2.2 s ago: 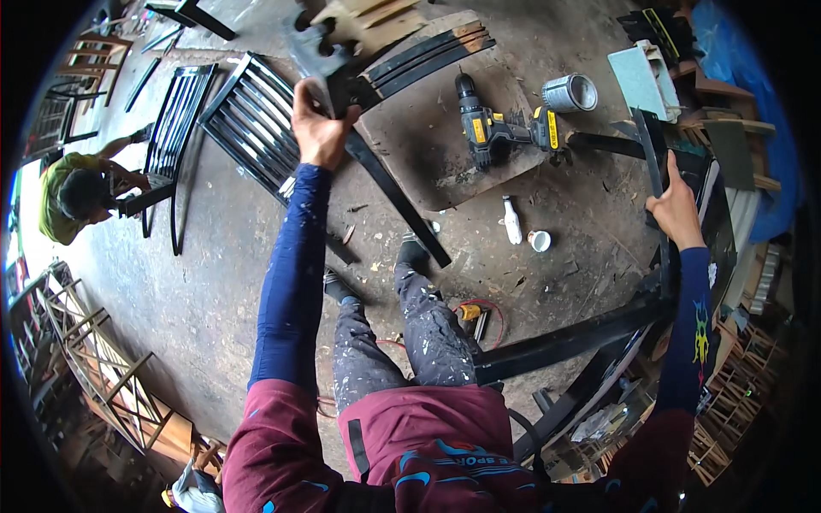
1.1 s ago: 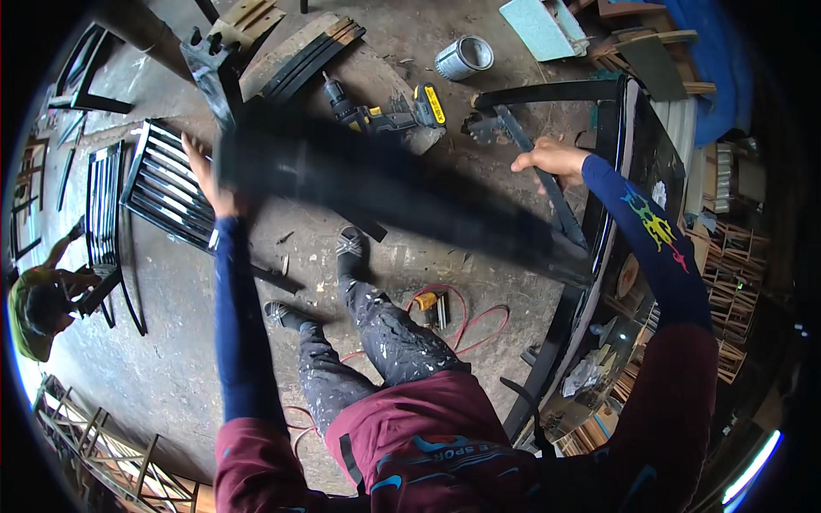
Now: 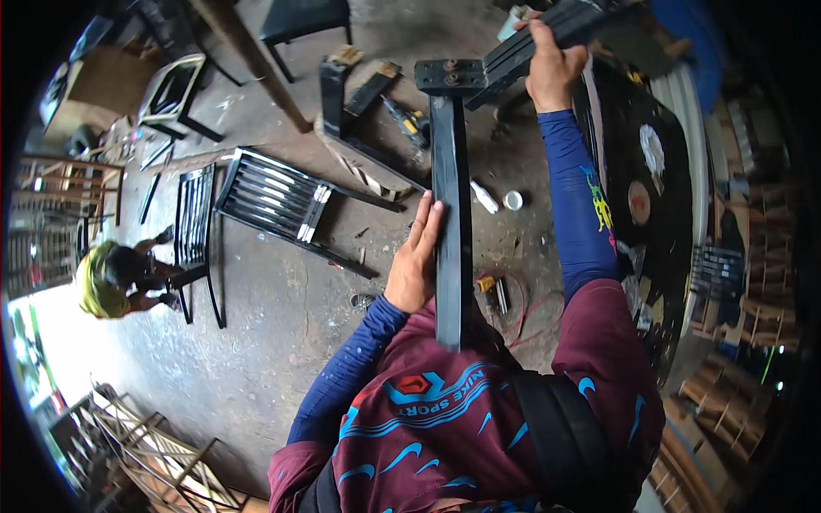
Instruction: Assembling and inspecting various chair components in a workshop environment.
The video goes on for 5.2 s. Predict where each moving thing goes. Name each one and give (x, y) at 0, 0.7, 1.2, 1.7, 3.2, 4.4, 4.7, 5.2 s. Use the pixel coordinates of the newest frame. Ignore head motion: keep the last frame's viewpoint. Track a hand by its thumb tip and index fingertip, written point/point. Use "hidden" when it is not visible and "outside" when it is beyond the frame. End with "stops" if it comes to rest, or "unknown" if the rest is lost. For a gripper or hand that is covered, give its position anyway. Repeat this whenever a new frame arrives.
black chair leg with one grooved rail and corner brace: (462, 96) (388, 45) (353, 92) (429, 39) (400, 59) (383, 75) (392, 70) (399, 69)
left hand: (443, 249)/(440, 204) (459, 193)/(435, 163) (437, 223)/(419, 198) (473, 207)/(443, 164) (388, 91)/(364, 75) (391, 88)/(370, 77) stops
right hand: (531, 24)/(530, 21) (421, 19)/(419, 5) (347, 77)/(357, 77) (431, 14)/(423, 9) (395, 57)/(399, 57) (447, 112)/(456, 111) (450, 111)/(459, 110) (453, 108)/(455, 109)

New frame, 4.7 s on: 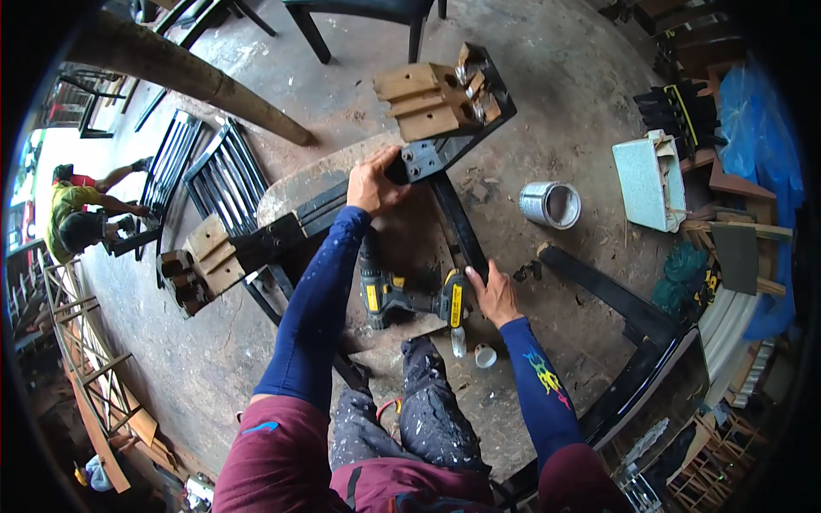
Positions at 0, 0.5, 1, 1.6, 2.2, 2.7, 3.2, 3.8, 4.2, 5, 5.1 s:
black chair leg with one grooved rail and corner brace: (434, 151) (445, 158) (450, 157) (450, 154) (559, 172) (530, 237) (445, 319) (379, 337) (321, 340) (340, 355) (346, 354)
left hand: (409, 183)/(400, 148) (406, 187)/(397, 147) (409, 185)/(401, 146) (411, 183)/(400, 143) (408, 181)/(399, 144) (403, 182)/(390, 146) (406, 345)/(409, 304) (334, 360)/(339, 318) (289, 356)/(293, 321) (295, 379)/(304, 325) (310, 387)/(304, 328)
right hand: (472, 270)/(489, 264) (478, 270)/(485, 259) (476, 235)/(474, 237) (427, 174)/(453, 155) (557, 187)/(525, 195) (569, 249)/(504, 263) (458, 342)/(428, 346) (388, 354)/(367, 362) (306, 370)/(315, 345) (368, 351)/(370, 337) (381, 344)/(384, 324)

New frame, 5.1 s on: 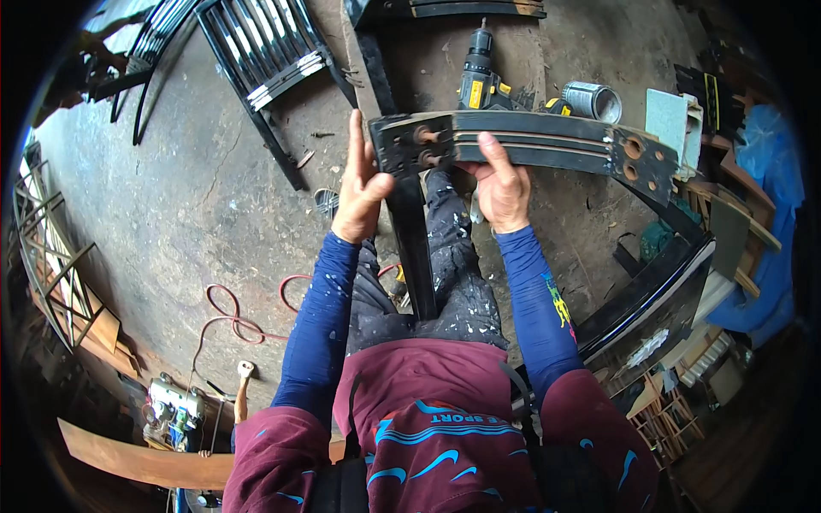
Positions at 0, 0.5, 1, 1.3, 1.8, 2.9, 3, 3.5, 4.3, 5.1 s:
black chair leg with one grooved rail and corner brace: (436, 144) (444, 158) (425, 194) (378, 169) (351, 157) (321, 202) (318, 203) (325, 200) (314, 188) (228, 260)
left hand: (391, 174)/(369, 116) (390, 201)/(354, 145) (372, 243)/(346, 177) (342, 238)/(306, 176) (329, 235)/(275, 174) (319, 273)/(303, 218) (316, 272)/(301, 218) (326, 260)/(312, 215) (300, 242)/(306, 191) (223, 287)/(220, 261)
right hand: (486, 137)/(483, 121) (512, 189)/(505, 137) (482, 191)/(458, 128) (438, 152)/(431, 112) (411, 119)/(381, 117) (383, 164)/(373, 128) (380, 166)/(371, 128) (367, 164)/(363, 131) (331, 157)/(326, 142) (530, 156)/(533, 146)

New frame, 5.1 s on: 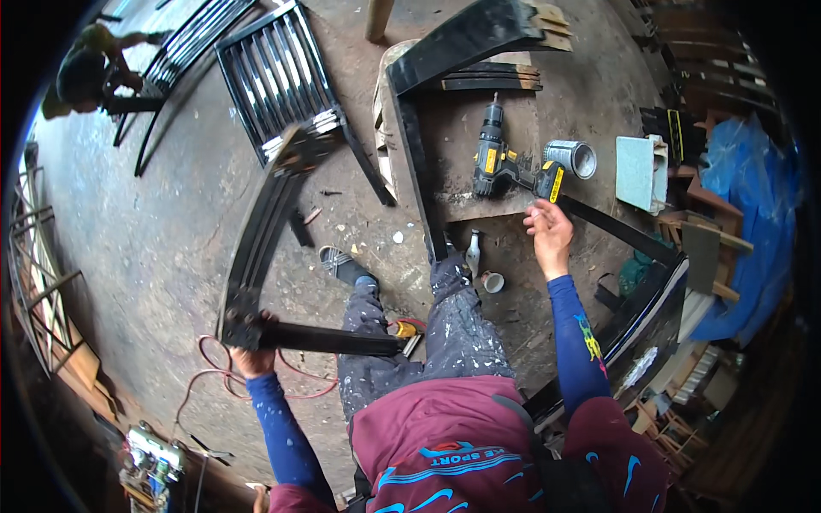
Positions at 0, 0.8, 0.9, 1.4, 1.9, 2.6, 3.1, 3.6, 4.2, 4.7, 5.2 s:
black chair leg with one grooved rail and corner brace: (246, 308) (218, 382) (224, 394) (213, 404) (146, 216) (209, 195) (228, 207) (269, 225) (355, 200) (407, 162) (457, 147)
black chair leg with two rails and wooden braces: (413, 74) (409, 80) (403, 78) (403, 78) (434, 67) stops
yellow and black cordless drill: (507, 167) (507, 167) (507, 167) (507, 167) (507, 167) (507, 167) (507, 167) (507, 167) (507, 167) (493, 174) (513, 199)
left hand: (241, 334)/(237, 309) (219, 407)/(218, 402) (229, 418)/(228, 413) (211, 425)/(208, 417) (138, 243)/(140, 236) (202, 222)/(212, 213) (221, 235)/(230, 230) (252, 261)/(268, 246) (348, 237)/(355, 210) (390, 192)/(401, 181) (443, 172)/(454, 166)
right hand: (528, 210)/(528, 201) (397, 169)/(431, 144) (391, 162)/(425, 138) (399, 142)/(421, 132) (368, 150)/(393, 124) (226, 264)/(238, 244) (240, 277)/(253, 259) (309, 320)/(321, 301) (535, 222)/(548, 205) (486, 184)/(492, 149) (510, 212)/(513, 174)

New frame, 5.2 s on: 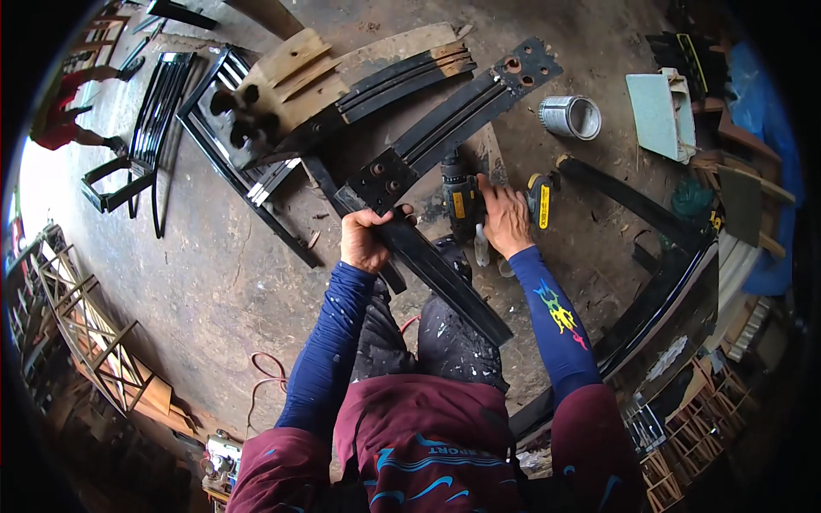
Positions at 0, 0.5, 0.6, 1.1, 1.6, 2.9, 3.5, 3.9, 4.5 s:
black chair leg with one grooved rail and corner brace: (391, 177) (395, 135) (397, 135) (431, 138) (605, 272) (568, 303) (550, 279) (570, 209) (570, 174)
black chair leg with two rails and wooden braces: (305, 135) (305, 135) (305, 135) (305, 135) (305, 135) (305, 135) (268, 148) (61, 222) (104, 253)
left hand: (378, 214)/(396, 197) (381, 169)/(399, 165) (385, 166)/(397, 165) (416, 189)/(422, 155) (544, 277)/(570, 253) (140, 189)/(216, 203) (241, 175)/(267, 176) (138, 312)/(131, 255) (186, 332)/(145, 270)
right hand: (491, 214)/(484, 173) (484, 207)/(486, 166) (485, 202)/(487, 165) (523, 167)/(505, 91) (614, 315)/(644, 192) (579, 318)/(585, 263) (574, 274)/(560, 274) (602, 161)/(576, 186) (608, 73)/(596, 157)

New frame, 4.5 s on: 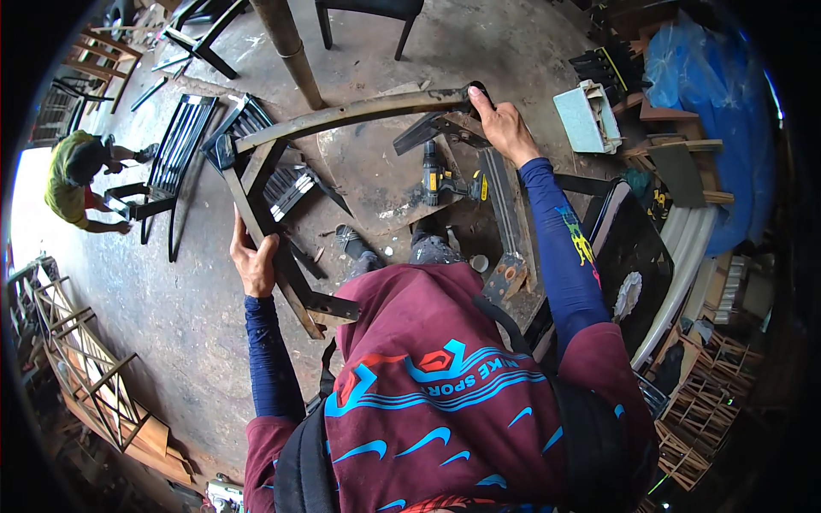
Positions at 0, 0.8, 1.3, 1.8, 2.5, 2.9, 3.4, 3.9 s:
black chair leg with one grooved rail and corner brace: (472, 132) (471, 131) (468, 134) (459, 117) (453, 80) stops
black chair leg with two rails and wooden braces: (250, 156) (258, 158) (262, 164) (263, 162) (299, 155) (305, 171) (313, 166) (317, 166)
left hand: (270, 234)/(241, 199) (285, 238)/(250, 202) (288, 245)/(257, 209) (294, 228)/(258, 194) (331, 209)/(287, 187) (334, 224)/(293, 203) (340, 222)/(304, 199) (343, 223)/(308, 198)
right hand: (471, 89)/(487, 127) (475, 91)/(479, 115) (469, 93)/(477, 120) (450, 89)/(473, 110) (449, 53)/(459, 66) (457, 54)/(454, 68) (464, 51)/(452, 52) (456, 49)/(446, 50)

